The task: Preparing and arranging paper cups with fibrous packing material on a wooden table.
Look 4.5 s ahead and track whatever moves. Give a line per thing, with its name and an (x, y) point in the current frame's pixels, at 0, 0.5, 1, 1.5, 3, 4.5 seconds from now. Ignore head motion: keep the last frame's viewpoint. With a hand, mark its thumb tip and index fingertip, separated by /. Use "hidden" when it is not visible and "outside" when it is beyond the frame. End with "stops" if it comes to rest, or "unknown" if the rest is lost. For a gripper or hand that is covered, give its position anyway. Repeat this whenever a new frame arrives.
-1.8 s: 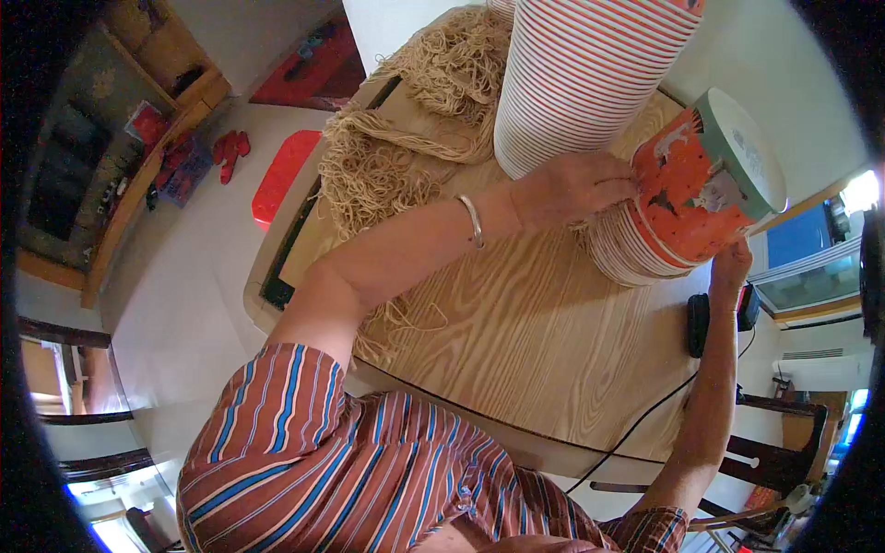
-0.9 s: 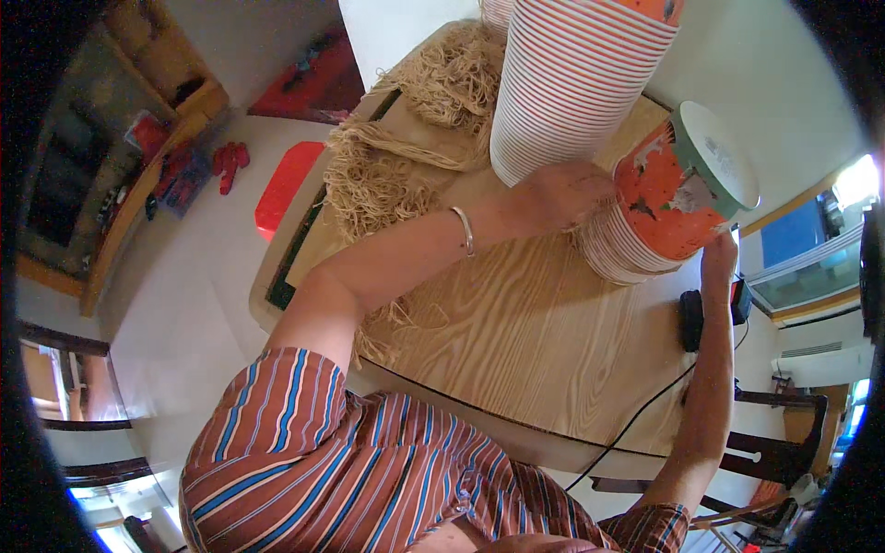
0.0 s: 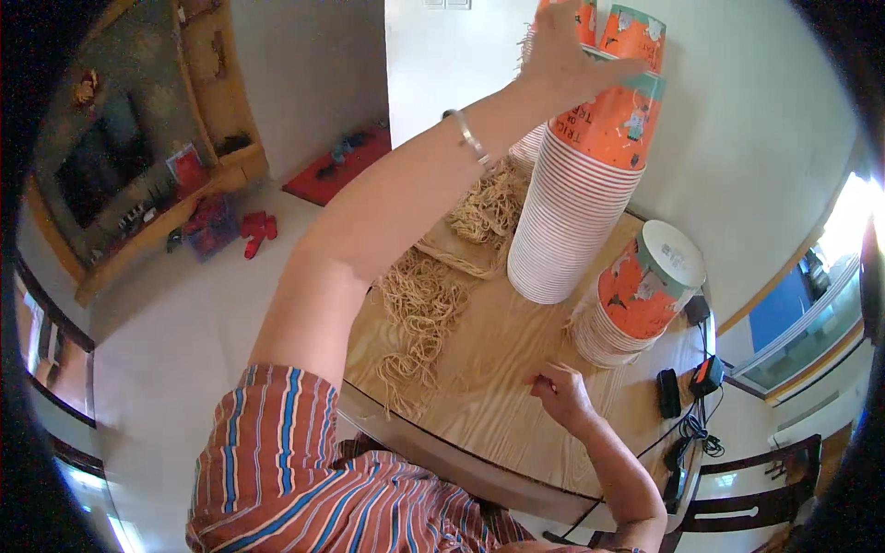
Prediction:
orange Halloween paper bucket: (611, 118) (610, 114) (627, 54) outside (436, 365) (396, 355)
orange Halloween paper bucket: hidden hidden (621, 98) (590, 34) (479, 329) (491, 311)
left hand: (641, 66)/outside (641, 98)/(574, 27) (663, 21)/outside unknown
right hand: (543, 384)/(534, 381) (552, 339)/(538, 337) (554, 324)/(545, 316) (574, 304)/(570, 295) (484, 367)/(492, 383) (485, 308)/(491, 289)

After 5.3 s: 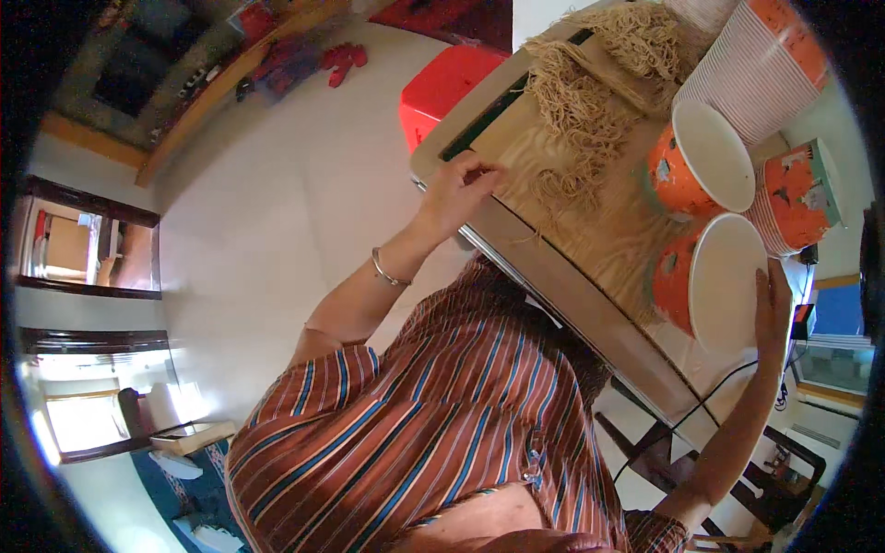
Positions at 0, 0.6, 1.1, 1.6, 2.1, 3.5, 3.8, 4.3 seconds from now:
strand of tan twine: hidden (530, 235) (544, 201) (594, 152) (644, 183) (794, 169) (763, 178) (739, 245)
left hand: (497, 177)/(501, 172) (517, 247)/(511, 230) (532, 205)/(526, 192) (586, 149)/(590, 135) (654, 169)/(602, 174) (712, 55)/(705, 71) (745, 110)/(732, 110) (747, 214)/(736, 206)
right hand: (763, 273)/(760, 261) (770, 271)/(773, 261) (567, 212)/(566, 172) (604, 171)/(607, 172) (644, 192)/(646, 191) (816, 247)/(815, 242) (809, 245)/(807, 243) (744, 244)/(756, 202)

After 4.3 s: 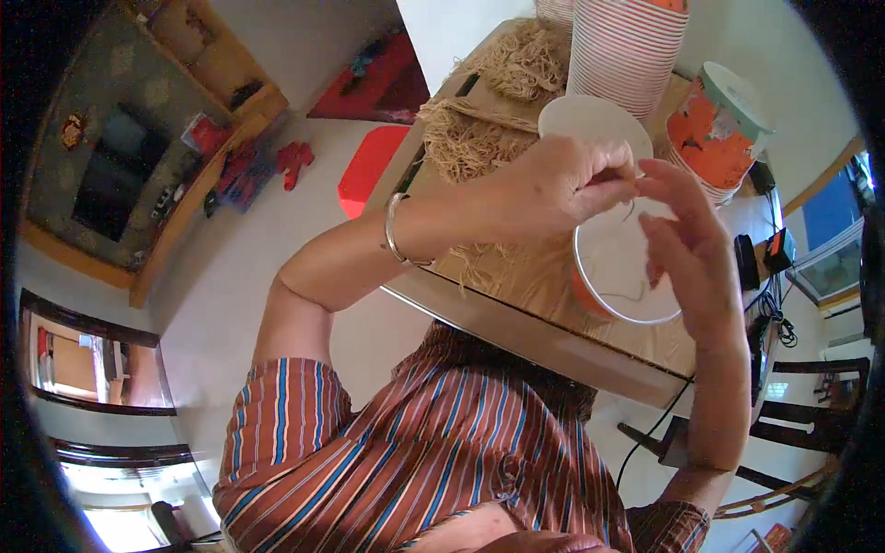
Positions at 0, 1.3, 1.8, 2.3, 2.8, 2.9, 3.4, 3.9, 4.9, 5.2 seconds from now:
strand of tan twine: (636, 228) (607, 275) (612, 277) (611, 283) (608, 280) (608, 281) (604, 283) (607, 286) stops
left hand: (631, 195)/(621, 192) (616, 227)/(620, 225) (606, 243)/(613, 233) (589, 236)/(595, 228) (569, 255)/(578, 237) (571, 257)/(580, 238) (574, 261)/(581, 241) (576, 263)/(583, 244) stops
right hand: (644, 224)/(645, 175) (641, 236)/(641, 238) (637, 250)/(644, 248) (623, 270)/(622, 276) (605, 264)/(604, 268) (605, 264)/(605, 268) (604, 267)/(603, 269) (605, 265)/(604, 272) (606, 265)/(602, 266) (604, 265)/(600, 265)

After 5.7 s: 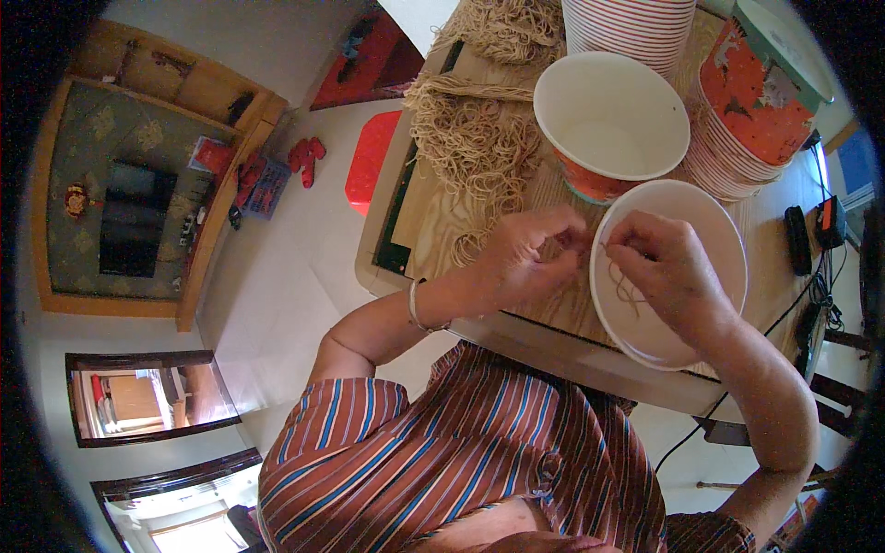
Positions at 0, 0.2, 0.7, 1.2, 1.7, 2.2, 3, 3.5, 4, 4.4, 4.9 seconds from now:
strand of tan twine: (619, 281) (618, 278) (613, 282) (609, 278) (617, 283) (618, 289) (621, 292) (620, 291) (620, 287) (599, 250) (608, 249)
left hand: (580, 256)/(586, 243) (564, 223)/(570, 210) (606, 257)/(599, 249) (608, 249)/(596, 250) (597, 262)/(599, 255) (599, 269)/(602, 261) (575, 268)/(588, 246) (577, 265)/(586, 246) (583, 261)/(586, 248) (541, 220)/(546, 213) (622, 212)/(625, 201)
right hand: (615, 252)/(612, 250) (631, 250)/(628, 250) (624, 266)/(629, 267) (626, 258)/(627, 255) (626, 259)/(627, 263) (625, 268)/(624, 271) (622, 265)/(622, 273) (614, 260)/(615, 268) (608, 256)/(609, 263) (625, 267)/(628, 271) (622, 251)/(621, 240)

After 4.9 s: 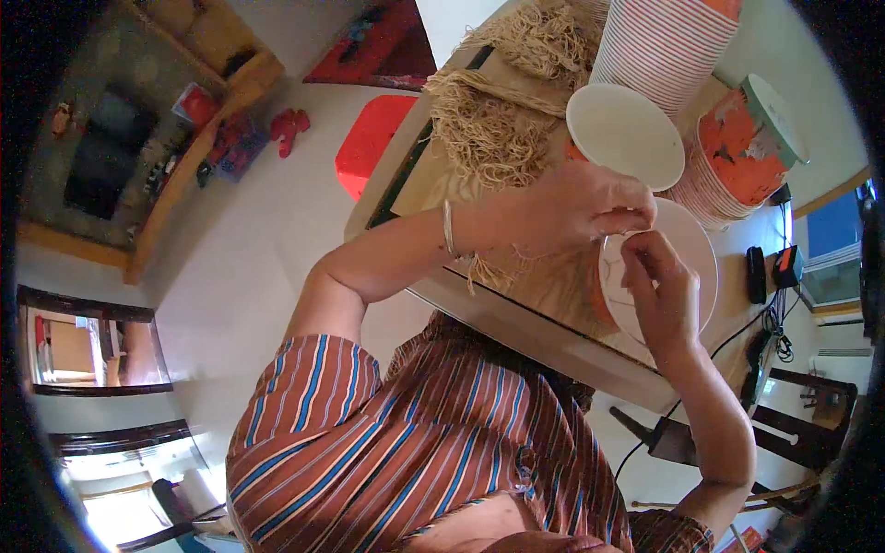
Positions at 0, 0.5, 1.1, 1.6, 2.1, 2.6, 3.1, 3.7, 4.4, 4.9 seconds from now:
strand of tan twine: (617, 256) (609, 219) (624, 240) (634, 269) (621, 261) (625, 236) (633, 237) (630, 243) stops
left hand: (638, 224)/(642, 216) (647, 222)/(650, 217) (625, 221)/(632, 211) (620, 271)/(620, 259) (604, 253)/(606, 245) (617, 237)/(617, 228) (623, 240)/(622, 230) stops
right hand: (628, 260)/(627, 251) (633, 249)/(627, 214) (627, 237)/(634, 260) (633, 231)/(630, 250) (625, 240)/(624, 248) (629, 242)/(632, 242) (637, 241)/(641, 234) (637, 236)/(638, 235) (642, 234)/(635, 244) (646, 238)/(641, 234)

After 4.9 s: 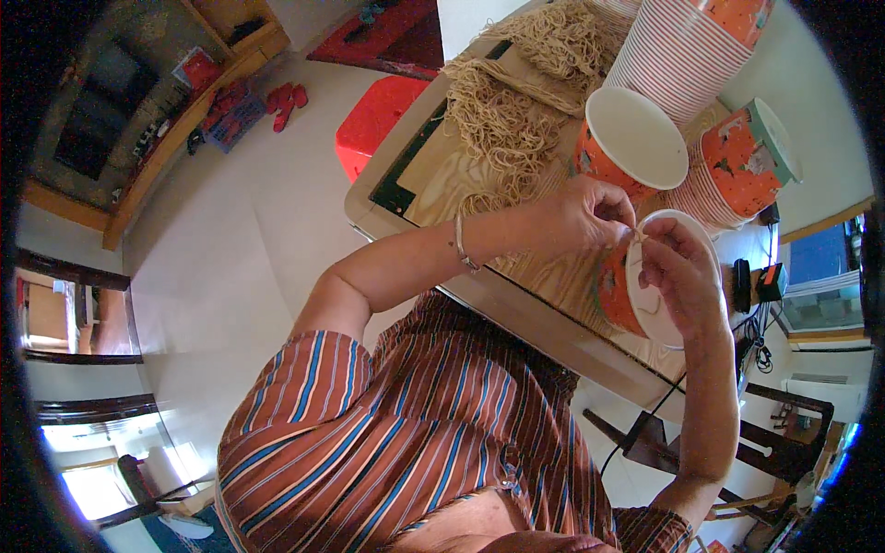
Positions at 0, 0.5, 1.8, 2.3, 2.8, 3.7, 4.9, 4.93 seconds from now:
left hand: (624, 237)/(627, 233) (632, 239)/(632, 240) (629, 249)/(629, 243) (619, 254)/(620, 245) (616, 253)/(617, 242) (631, 257)/(629, 249) (624, 237)/(626, 226) (624, 240)/(625, 229)
right hand: (654, 237)/(647, 234) (646, 249)/(655, 236) (653, 244)/(653, 244) (652, 251)/(655, 250) (652, 244)/(655, 246) (653, 250)/(659, 243) (670, 241)/(676, 244) (670, 240)/(677, 243)

